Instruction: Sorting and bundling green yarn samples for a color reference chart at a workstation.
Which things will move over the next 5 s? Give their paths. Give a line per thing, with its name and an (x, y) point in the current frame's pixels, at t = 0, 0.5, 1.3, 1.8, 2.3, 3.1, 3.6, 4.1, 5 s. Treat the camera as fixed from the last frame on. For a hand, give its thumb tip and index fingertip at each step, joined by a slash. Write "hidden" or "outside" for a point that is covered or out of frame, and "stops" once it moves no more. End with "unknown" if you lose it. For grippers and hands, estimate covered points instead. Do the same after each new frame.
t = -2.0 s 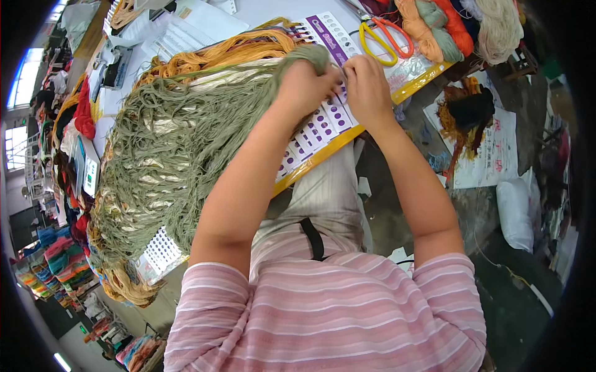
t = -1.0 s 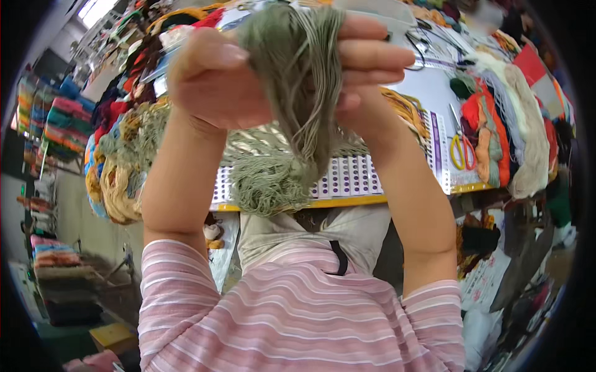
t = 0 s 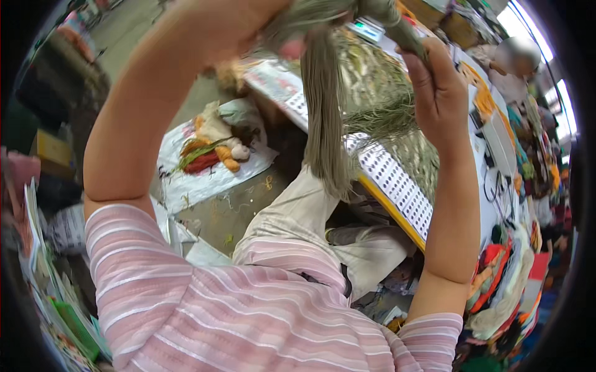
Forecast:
green yarn skein: (321, 56) (165, 105) (162, 108) (217, 126) stops
green yarn skein: hidden hidden hidden hidden outside outside (269, 9) (262, 101) (346, 188)
left hand: (337, 32)/(353, 44) (60, 101)/(62, 88) (149, 96)/(147, 94) (241, 172)/(239, 166) (191, 44)/(189, 36) outside unknown
right hand: (403, 58)/(407, 46) (280, 87)/(279, 71) (315, 115)/(314, 97) (307, 116)/(307, 97) (308, 121)/(310, 100) (299, 118)/(304, 99) (304, 115)/(311, 99) (288, 121)/(305, 63) (359, 205)/(369, 177)

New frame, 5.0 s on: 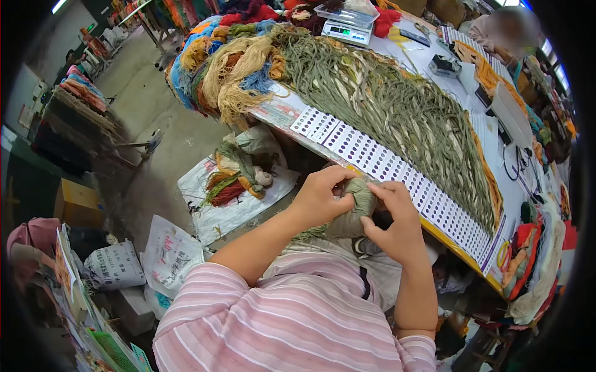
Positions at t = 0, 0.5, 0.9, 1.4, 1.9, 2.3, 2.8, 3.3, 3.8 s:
green yarn skein: (354, 200) (370, 189) (375, 199) (369, 202) (308, 169) (343, 139) (357, 150) (366, 144) (368, 144)
left hand: (351, 197)/(356, 179) (361, 174)/(366, 169) (359, 185)/(376, 223) (302, 207)/(310, 208) (265, 171)/(290, 174) (334, 153)/(346, 149) (345, 145)/(357, 149) (367, 166)/(370, 156) (370, 168)/(372, 152)
right hand: (371, 214)/(375, 186) (391, 200)/(398, 192) (408, 190)/(406, 186) (424, 185)/(420, 186) (293, 184)/(296, 169) (332, 171)/(331, 159) (349, 167)/(346, 167) (366, 174)/(362, 175) (371, 178)/(369, 177)

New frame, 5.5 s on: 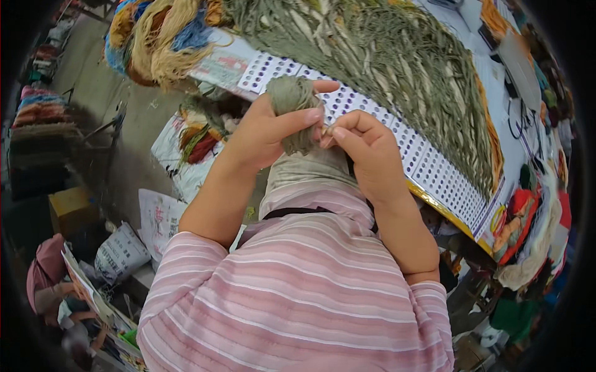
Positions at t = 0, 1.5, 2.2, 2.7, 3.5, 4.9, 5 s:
green yarn skein: (293, 104) (283, 111) (196, 108) (165, 104) (230, 63) (206, 38) (223, 58)
thin bunch of green yarn strands: (325, 130) (325, 126) (431, 126) (328, 52) (318, 60) (252, 39) hidden
left hand: (314, 114)/(325, 89) (308, 126)/(323, 96) (104, 117)/(103, 120) (221, 54)/(232, 52) (254, 52)/(252, 59) outside (228, 15)/(271, 22)
right hand: (338, 132)/(332, 131) (327, 133)/(324, 138) (530, 177)/(530, 168) (331, 41)/(324, 41) (269, 61)/(271, 60) (265, 58)/(267, 45) (245, 58)/(250, 52)

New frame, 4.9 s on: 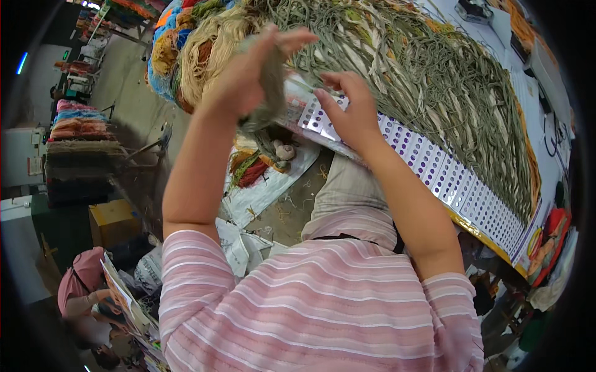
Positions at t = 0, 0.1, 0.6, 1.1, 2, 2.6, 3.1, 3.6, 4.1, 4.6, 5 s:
green yarn skein: (268, 79) (291, 103) (287, 132) (281, 146) (282, 146) (254, 154) (173, 155) (275, 96) (293, 89) (281, 102) (283, 84)
thin bunch of green yarn strands: hidden hidden (328, 138) (326, 158) (333, 149) (423, 160) (405, 133) (387, 110) (380, 100) (327, 82) (328, 86)
left hand: (272, 27)/(304, 32) (294, 59)/(335, 65) (301, 119)/(328, 106) (307, 144)/(329, 115) (320, 149)/(328, 106) (186, 149)/(196, 128) (143, 141)/(149, 123) (314, 96)/(319, 97) (324, 90)/(324, 96) (294, 68)/(293, 70) (315, 82)/(304, 80)
right hand: (327, 98)/(327, 84) (313, 104)/(315, 95) (337, 134)/(326, 137) (337, 154)/(322, 158) (337, 160)/(336, 160) (521, 124)/(513, 113) unknown

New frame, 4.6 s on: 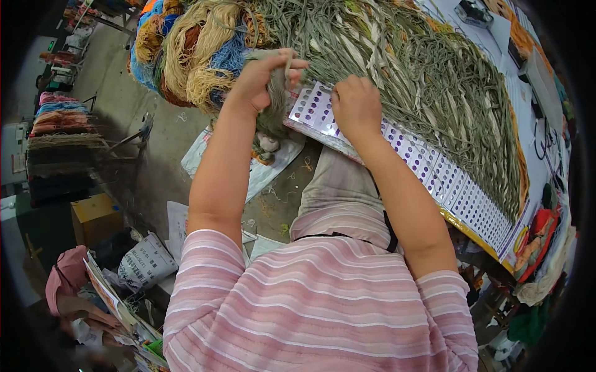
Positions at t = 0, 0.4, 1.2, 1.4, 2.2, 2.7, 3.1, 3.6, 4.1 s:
green yarn skein: (272, 93) (274, 74) (203, 58) (194, 46) (239, 148) (264, 155) (274, 156) (296, 159) (289, 149)
thin bunch of green yarn strands: (321, 74) (322, 79) (265, 47) (257, 40) (284, 69) (284, 69) (284, 69) (284, 69) hidden
left hand: (288, 58)/(287, 60) (309, 73)/(297, 71) outside/(185, 4) outside (255, 137)/(270, 130) (245, 135)/(271, 121) (250, 128)/(280, 111) (285, 131)/(323, 108) (319, 151)/(330, 121)
right hand: (339, 94)/(340, 93) (337, 93)/(336, 81) (335, 95)/(335, 83) (339, 92)/(338, 79) (344, 3)/(341, 3) (338, 77)/(351, 75) (360, 31)/(363, 27) (318, 150)/(313, 150) (340, 158)/(330, 162)

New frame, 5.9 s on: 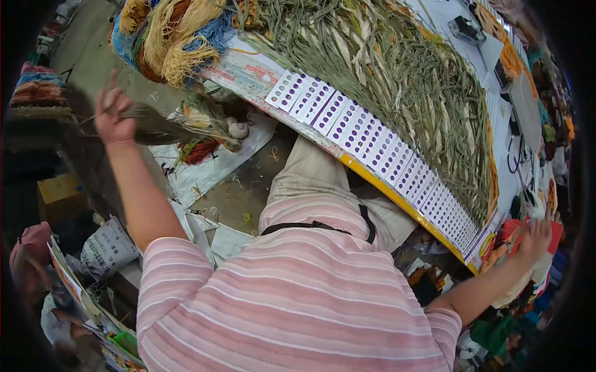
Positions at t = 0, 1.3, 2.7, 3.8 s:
green yarn skein: (149, 123) (253, 80) (317, 111) (311, 129)
left hand: (106, 93)/(118, 78) (265, 30)/(271, 36) (340, 62)/(371, 76) (335, 104)/(363, 106)
right hand: (539, 221)/(541, 201) (335, 96)/(337, 93) (336, 100)/(334, 97) (360, 144)/(355, 139)

